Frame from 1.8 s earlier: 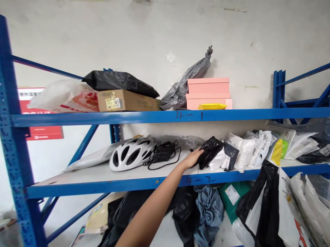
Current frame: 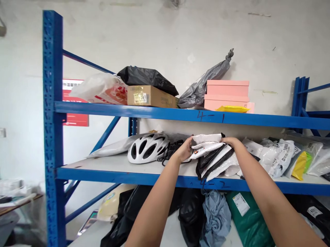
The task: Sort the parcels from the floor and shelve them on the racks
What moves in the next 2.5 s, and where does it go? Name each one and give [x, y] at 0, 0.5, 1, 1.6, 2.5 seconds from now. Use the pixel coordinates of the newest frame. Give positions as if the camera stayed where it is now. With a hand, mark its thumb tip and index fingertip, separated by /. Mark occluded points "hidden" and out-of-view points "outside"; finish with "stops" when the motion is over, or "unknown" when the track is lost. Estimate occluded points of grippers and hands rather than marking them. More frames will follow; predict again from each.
left hand: [193, 136]/[199, 140] [201, 147]/[203, 150] unknown

